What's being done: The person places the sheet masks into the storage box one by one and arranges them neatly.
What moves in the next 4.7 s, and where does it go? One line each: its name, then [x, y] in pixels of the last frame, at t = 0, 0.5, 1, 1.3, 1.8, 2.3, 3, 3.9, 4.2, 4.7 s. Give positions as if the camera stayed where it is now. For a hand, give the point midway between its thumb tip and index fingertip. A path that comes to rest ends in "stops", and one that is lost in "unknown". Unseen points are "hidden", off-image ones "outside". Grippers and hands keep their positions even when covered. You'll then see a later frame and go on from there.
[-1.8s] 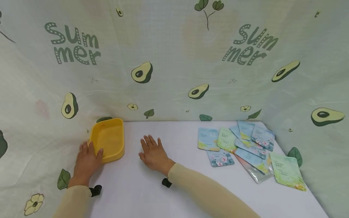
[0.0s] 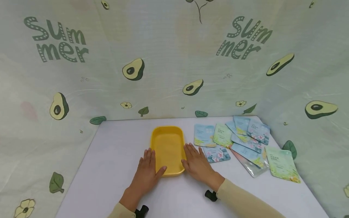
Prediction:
light blue and yellow sheet mask: [205, 135] [205, 135] [205, 135] [205, 135] [204, 138] [204, 142] [203, 143] [203, 144] [202, 143] [204, 139]
right hand: [184, 154] [189, 157] [189, 157] [196, 148] [203, 154] [207, 139] [204, 138] [203, 140] [203, 139] [204, 132]

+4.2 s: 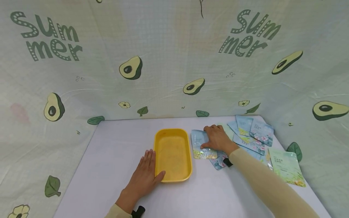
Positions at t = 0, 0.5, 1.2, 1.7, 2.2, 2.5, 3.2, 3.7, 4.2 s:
light blue and yellow sheet mask: [203, 144] [205, 141] [205, 141] [197, 132] [173, 143] [169, 148] [168, 150] stops
right hand: [204, 140] [206, 133] [211, 135] [204, 127] [177, 137] [173, 141] [172, 145] [173, 144] [178, 141]

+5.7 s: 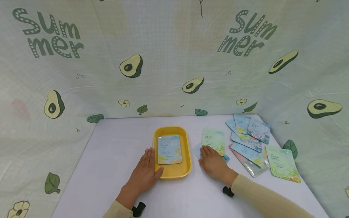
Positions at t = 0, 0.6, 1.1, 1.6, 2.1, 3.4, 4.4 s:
light green sheet mask: [213, 142] [211, 144] [210, 144] [210, 144] [209, 144] [207, 144] [205, 133]
right hand: [202, 157] [212, 139] [211, 140] [213, 141] [213, 140] [214, 136] [214, 126]

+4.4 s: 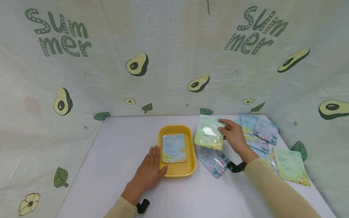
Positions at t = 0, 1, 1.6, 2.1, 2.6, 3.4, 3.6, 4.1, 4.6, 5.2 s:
light green sheet mask: [210, 132] [175, 145] [175, 146] [176, 147] stops
blue sheet mask with pink flowers: [213, 161] [213, 161] [213, 161] [213, 161] [213, 161] [214, 160] [215, 155] [214, 148] [213, 148] [214, 144]
right hand: [220, 125] [178, 135] [178, 137] [181, 135] [198, 137] [207, 156] [207, 150] [210, 142] [210, 143] [212, 139]

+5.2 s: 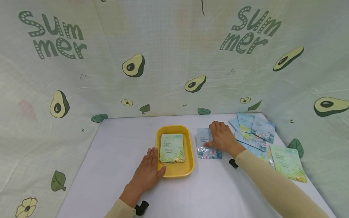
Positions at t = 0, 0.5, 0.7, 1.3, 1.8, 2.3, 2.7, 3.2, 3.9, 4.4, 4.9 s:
blue sheet mask with pink flowers: [209, 144] [208, 146] [206, 147] [201, 146] [202, 149] [207, 140] [206, 132] [185, 135] [170, 143] [170, 147] [173, 148]
right hand: [210, 138] [210, 138] [209, 136] [206, 140] [204, 143] [215, 133] [215, 125] [192, 129] [175, 138] [173, 141] [182, 134]

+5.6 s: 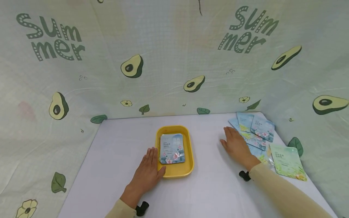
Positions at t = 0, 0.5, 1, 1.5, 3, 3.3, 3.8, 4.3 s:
second blue sheet mask with pink flowers: [262, 128] [263, 128] [253, 130] [234, 130] [205, 141] stops
right hand: [226, 135] [250, 131] [242, 133] [224, 140] [205, 136] [204, 136] [206, 137] [208, 134]

